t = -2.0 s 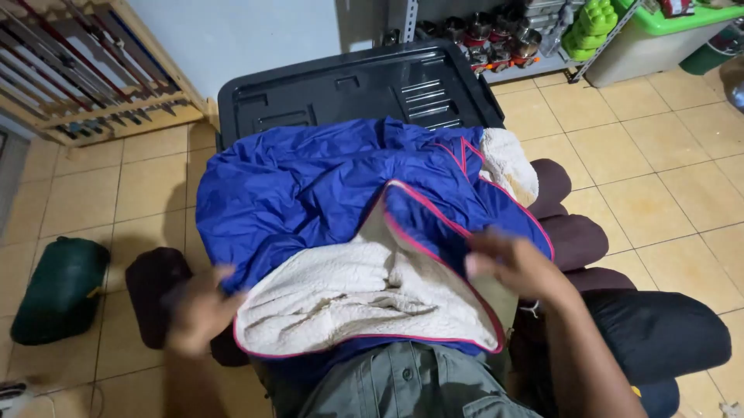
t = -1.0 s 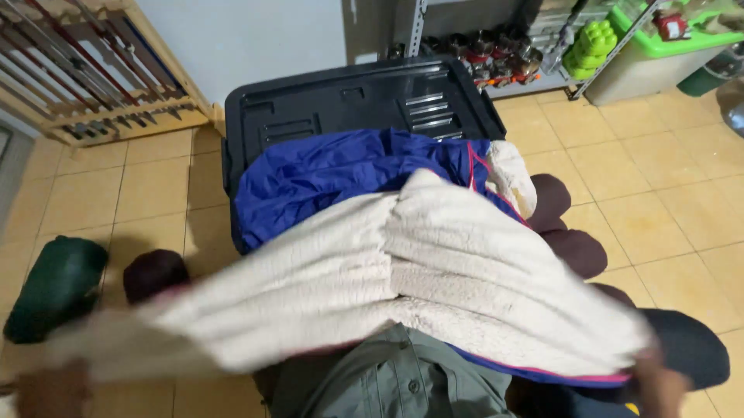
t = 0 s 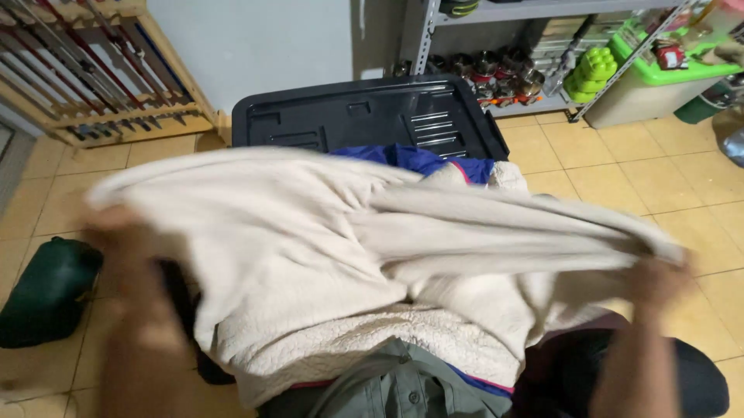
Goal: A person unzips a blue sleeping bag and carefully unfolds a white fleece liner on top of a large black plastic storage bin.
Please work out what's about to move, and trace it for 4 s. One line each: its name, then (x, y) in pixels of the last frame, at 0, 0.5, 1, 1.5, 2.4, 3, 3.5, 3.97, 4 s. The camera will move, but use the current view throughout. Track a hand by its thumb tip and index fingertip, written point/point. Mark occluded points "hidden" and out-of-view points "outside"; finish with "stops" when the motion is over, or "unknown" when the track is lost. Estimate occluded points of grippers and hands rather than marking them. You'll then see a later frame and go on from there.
blue sleeping bag with white fleece lining: (372, 261) (389, 279) (376, 269) (363, 257) (370, 250) (353, 241) (362, 231) (356, 237) (356, 238)
left hand: (105, 213)/(87, 207) (208, 265)/(208, 272) (287, 207)/(285, 193) (139, 287)/(123, 287) (232, 211)/(220, 208) unknown
right hand: (635, 259)/(636, 271) (568, 301)/(577, 298) (499, 253)/(510, 246) (605, 332)/(613, 321) (497, 197)/(509, 181) (388, 216)/(393, 202) (386, 285)/(382, 278) (467, 167)/(486, 152) (452, 178)/(469, 164)

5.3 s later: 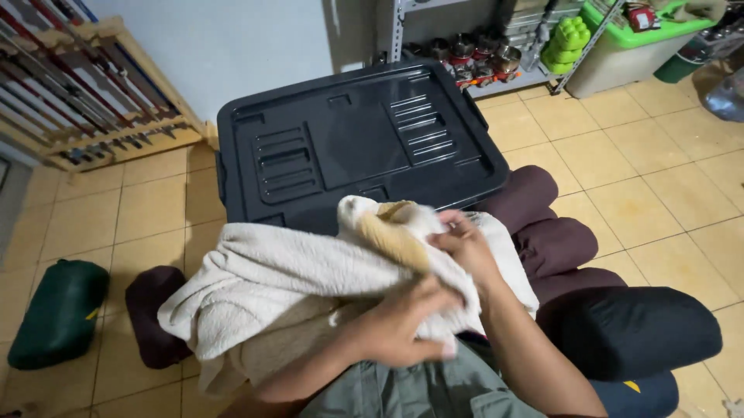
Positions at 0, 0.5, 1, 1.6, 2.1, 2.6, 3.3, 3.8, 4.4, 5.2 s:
blue sleeping bag with white fleece lining: (343, 279) (326, 291) (328, 287) (309, 297) (312, 300) (305, 294) (311, 293) (308, 293) (315, 290) (312, 287)
left hand: (448, 339)/(457, 294) (437, 268)/(435, 239) (371, 213)/(390, 225) (369, 236)/(347, 214) (398, 251)/(411, 262) (387, 248)/(387, 279) (377, 233)/(384, 251) (381, 239)/(394, 260) (402, 279)/(386, 263) (376, 233)/(380, 233)
right hand: (431, 235)/(434, 220) (495, 274)/(481, 233) (399, 294)/(383, 253) (466, 246)/(462, 237) (462, 243)/(472, 223) (422, 296)/(445, 218) (456, 240)/(477, 235) (416, 275)/(425, 283) (456, 207)/(473, 188) (393, 264)/(396, 241)

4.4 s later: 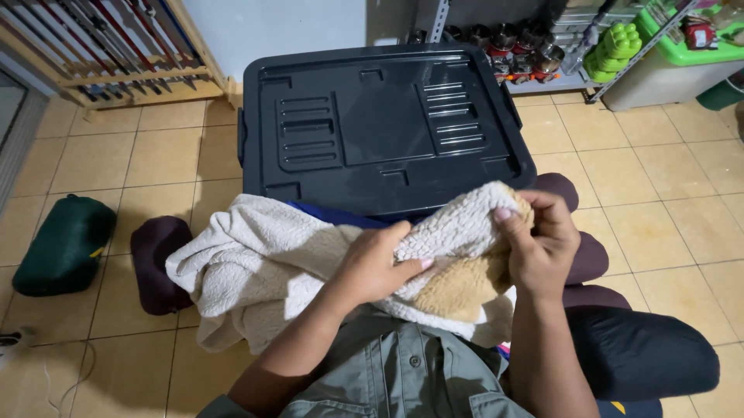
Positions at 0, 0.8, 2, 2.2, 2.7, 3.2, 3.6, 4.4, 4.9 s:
left hand: (428, 273)/(413, 254) (417, 222)/(418, 223) (435, 258)/(433, 258) (435, 260)/(431, 262) (441, 274)/(433, 276) (436, 269)/(433, 274) (432, 263)/(436, 267) (430, 278)/(421, 261) (425, 242)/(431, 252)
right hand: (499, 209)/(520, 191) (424, 256)/(431, 233) (440, 261)/(438, 255) (442, 263)/(438, 260) (443, 272)/(442, 275) (459, 261)/(456, 267) (434, 283)/(438, 242) (454, 241)/(451, 239) (460, 248)/(466, 247)

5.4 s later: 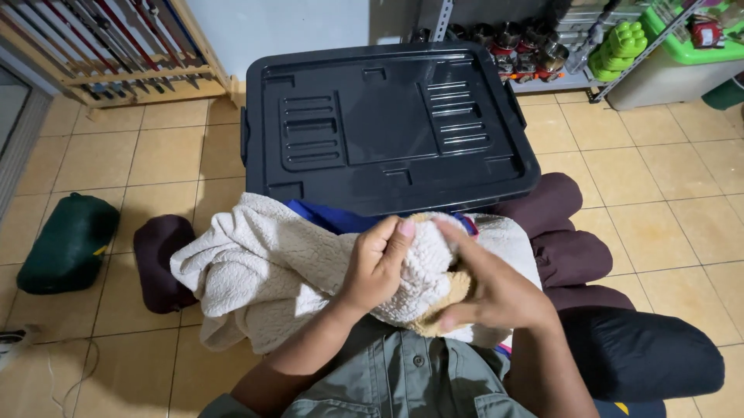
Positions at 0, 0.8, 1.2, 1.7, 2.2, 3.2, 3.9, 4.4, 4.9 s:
blue sleeping bag with white fleece lining: (343, 269) (355, 252) (359, 236) (355, 246) (358, 239) (367, 244) (371, 237) (375, 239) (369, 234)
left hand: (408, 224)/(411, 253) (351, 184)/(354, 186) (302, 153)/(290, 153) (383, 259)/(381, 225) (401, 203)/(392, 222) (349, 169)/(353, 192) (453, 217)/(436, 168) (416, 181)/(411, 197) (268, 156)/(262, 154)
right hand: (446, 318)/(440, 217) (417, 286)/(390, 259) (453, 220)/(459, 205) (408, 240)/(420, 232) (493, 172)/(491, 178) (511, 256)/(509, 236) (461, 205)/(462, 198) (489, 236)/(480, 212) (505, 255)/(527, 245)

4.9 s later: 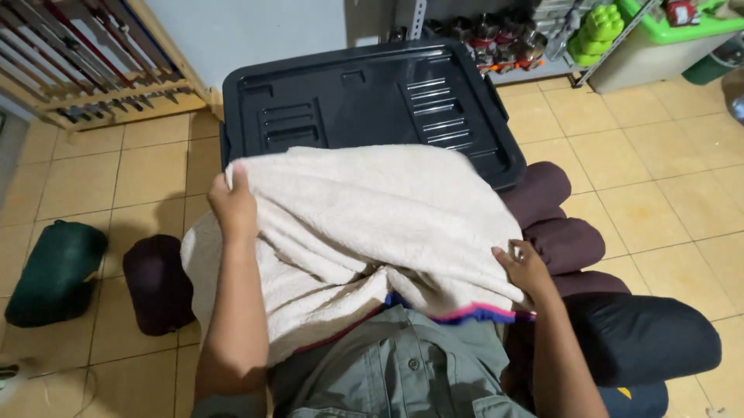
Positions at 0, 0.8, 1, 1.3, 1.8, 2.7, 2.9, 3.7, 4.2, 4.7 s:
left hand: (243, 174)/(237, 172) (380, 260)/(385, 260) (350, 268)/(357, 267) (385, 261)/(385, 236) (429, 213)/(446, 208) (424, 232)/(415, 218) (377, 239)/(356, 217) (379, 253)/(360, 222) (367, 286)/(363, 266) (335, 299)/(331, 290)
right hand: (494, 253)/(515, 240) (522, 240)/(544, 233) (513, 249)/(522, 264) (510, 239)/(516, 237) (523, 233)/(530, 210) (504, 253)/(512, 230) (549, 255)/(576, 223) (439, 211)/(453, 181) (419, 272)/(414, 253) (420, 218)/(425, 201)

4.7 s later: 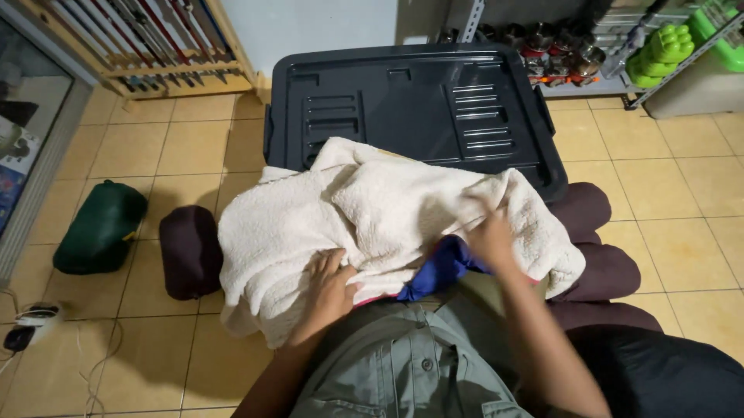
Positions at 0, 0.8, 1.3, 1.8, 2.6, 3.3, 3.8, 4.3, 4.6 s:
blue sleeping bag with white fleece lining: (378, 232) (376, 203) (397, 187) (456, 205) (416, 223) (412, 221) stops
left hand: (359, 287)/(355, 277) (371, 253)/(369, 244) (319, 246)/(311, 239) (482, 200)/(480, 216) (469, 239)/(458, 194) (508, 254)/(504, 254) (511, 257)/(511, 267) (513, 264)/(515, 273) (512, 267)/(512, 276)
right hand: (456, 218)/(463, 201) (378, 266)/(359, 239) (416, 240)/(403, 215) (524, 207)/(541, 193) (539, 238)/(546, 218) (548, 275)/(569, 259) (518, 269)/(525, 251) (511, 275)/(517, 262) (513, 278)/(518, 271)

